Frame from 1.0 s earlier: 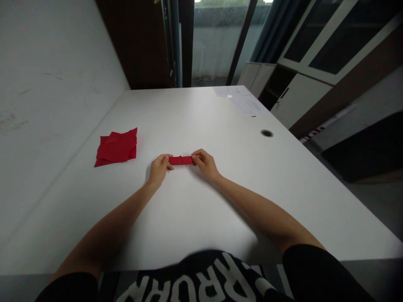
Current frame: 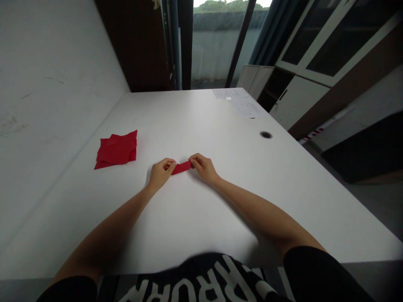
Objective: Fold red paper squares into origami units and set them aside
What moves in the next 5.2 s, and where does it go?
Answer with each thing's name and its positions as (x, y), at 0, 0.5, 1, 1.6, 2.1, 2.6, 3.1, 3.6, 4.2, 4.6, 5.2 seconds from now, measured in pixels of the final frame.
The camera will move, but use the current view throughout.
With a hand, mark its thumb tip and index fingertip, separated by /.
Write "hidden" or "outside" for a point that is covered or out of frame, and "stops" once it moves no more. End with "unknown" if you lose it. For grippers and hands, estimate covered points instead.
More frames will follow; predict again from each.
folded red origami unit: (182, 168) (183, 170) (184, 171) (181, 167) (183, 165) (185, 165) (253, 137) (251, 138) (253, 141) stops
red paper square: (118, 148) (118, 148) (118, 148) (118, 148) (118, 148) (118, 148) (118, 148) (116, 147) (184, 156) stops
left hand: (176, 164)/(176, 163) (180, 169)/(181, 168) (181, 169)/(183, 170) (179, 167)/(180, 168) (184, 171)/(183, 169) (181, 169)/(180, 169) (143, 155)/(138, 148) (129, 155)/(129, 153) (181, 181)/(188, 173) (170, 173)/(177, 161) (171, 162)/(170, 167)
right hand: (192, 160)/(190, 162) (189, 163)/(188, 160) (188, 165)/(192, 170) (186, 166)/(189, 173) (187, 165)/(188, 169) (192, 159)/(193, 160) (256, 140)/(256, 142) (248, 142)/(246, 141) (206, 165)/(198, 160) (206, 165)/(200, 165) (206, 159)/(204, 155)

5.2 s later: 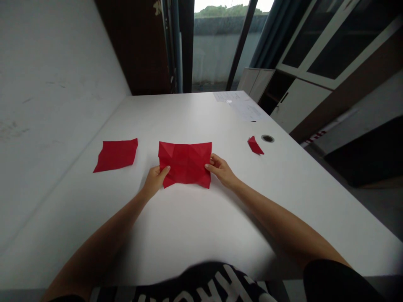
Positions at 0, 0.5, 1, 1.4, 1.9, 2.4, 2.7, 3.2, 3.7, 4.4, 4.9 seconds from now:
red paper square: (185, 164) (185, 165) (185, 174) (185, 174) (188, 171) (190, 171) (194, 176) (193, 175) (184, 180) stops
left hand: (170, 167)/(170, 172) (169, 166)/(170, 166) (162, 166)/(163, 169) (170, 169)/(166, 157) (178, 173)/(174, 164) (173, 175)/(173, 174) (183, 183)/(184, 176) (183, 181)/(184, 174) (171, 175)/(181, 172) (183, 187)/(185, 183) (184, 186)/(190, 179)
right hand: (206, 164)/(204, 160) (204, 164)/(202, 160) (208, 164)/(207, 168) (200, 170)/(199, 158) (204, 164)/(206, 154) (201, 166)/(202, 161) (199, 167)/(200, 167) (200, 166)/(201, 167) (194, 190)/(187, 191) (197, 180)/(196, 182) (195, 177)/(196, 172)

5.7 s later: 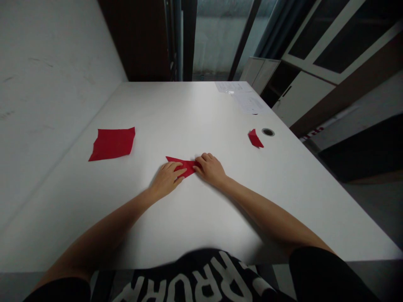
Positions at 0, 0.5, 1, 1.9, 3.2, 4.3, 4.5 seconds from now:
red paper square: (187, 168) (184, 164) (180, 150) (188, 165) (185, 168) stops
left hand: (183, 177)/(187, 170) (180, 172)/(178, 156) (177, 157)/(178, 154) (180, 161)/(183, 160) (179, 161)/(181, 153) (175, 163)/(181, 154) (176, 165)/(182, 155)
right hand: (196, 166)/(197, 162) (194, 166)/(195, 169) (192, 158)/(193, 159) (190, 163)/(190, 161) (192, 163)/(191, 161) (195, 161)/(190, 153) (195, 164)/(190, 162)

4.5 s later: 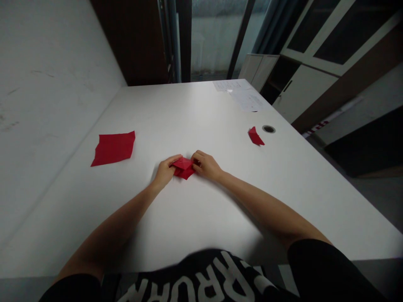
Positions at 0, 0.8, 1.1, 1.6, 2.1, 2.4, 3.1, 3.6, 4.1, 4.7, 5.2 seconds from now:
red paper square: (183, 168) (183, 172) (182, 175) (182, 176) (184, 177) (184, 178) (191, 171) (188, 153) (188, 166) (189, 162) (191, 162)
left hand: (176, 167)/(182, 156) (175, 179)/(182, 171) (176, 178)/(179, 176) (174, 172)/(177, 164) (179, 165)/(179, 166) (178, 166)/(179, 166) (181, 164)/(182, 164) (176, 155)/(178, 155) (181, 161)/(185, 156) (183, 171)/(186, 169) (184, 167)/(181, 170)
right hand: (195, 165)/(190, 163) (192, 175)/(187, 170) (190, 176)/(188, 175) (187, 169)/(189, 167) (188, 168)/(192, 166) (191, 172)/(194, 167) (194, 162)/(194, 160) (199, 157)/(197, 148) (192, 167)/(189, 167) (198, 169)/(192, 168) (196, 162)/(198, 162)

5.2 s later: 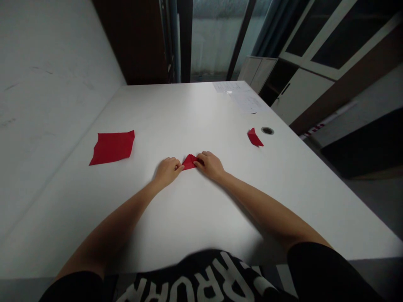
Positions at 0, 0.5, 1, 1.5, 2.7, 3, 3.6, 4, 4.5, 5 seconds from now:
red paper square: (190, 162) (190, 160) (189, 159) (189, 160) (193, 160) (192, 161) (184, 159) (181, 156) (190, 157) (187, 161)
left hand: (183, 167)/(180, 170) (182, 166)/(189, 162) (186, 168)/(189, 160) (186, 167)/(190, 159) (188, 162)/(191, 151) (185, 163)/(189, 151) (180, 159)/(185, 154) (176, 157)/(169, 146) (186, 163)/(186, 157) (181, 157)/(182, 165)
right hand: (195, 162)/(197, 162) (196, 161)/(200, 161) (197, 159)/(200, 159) (193, 159)/(196, 158) (193, 162)/(194, 148) (196, 162)/(195, 149) (195, 161)/(190, 156) (191, 161)/(190, 157) (194, 161)/(192, 156) (193, 164)/(189, 158)

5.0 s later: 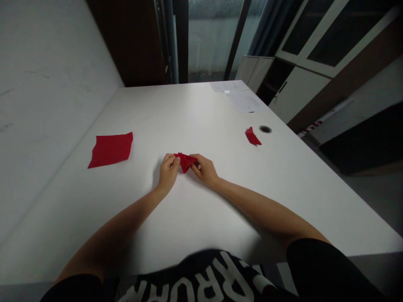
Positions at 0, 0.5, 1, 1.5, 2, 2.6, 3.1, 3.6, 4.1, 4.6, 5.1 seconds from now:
red paper square: (186, 162) (187, 163) (185, 164) (188, 165) (188, 168) (188, 170) (186, 171) (187, 168) (186, 167) (188, 159) (185, 165)
left hand: (179, 158)/(181, 166) (183, 164)/(183, 159) (177, 163)/(185, 156) (182, 170)/(189, 161) (182, 166)/(185, 165) (184, 167)/(185, 162) (183, 165)/(183, 167) (182, 161)/(184, 157) (183, 160)/(184, 160) (180, 158)/(179, 157) (180, 165)/(183, 162)
right hand: (192, 164)/(188, 159) (193, 163)/(187, 158) (194, 159)/(189, 158) (193, 167)/(191, 166) (193, 164)/(192, 167) (191, 164)/(192, 164) (192, 164)/(191, 164) (192, 161)/(191, 161) (191, 163)/(189, 162) (190, 162)/(190, 159) (190, 167)/(188, 168)

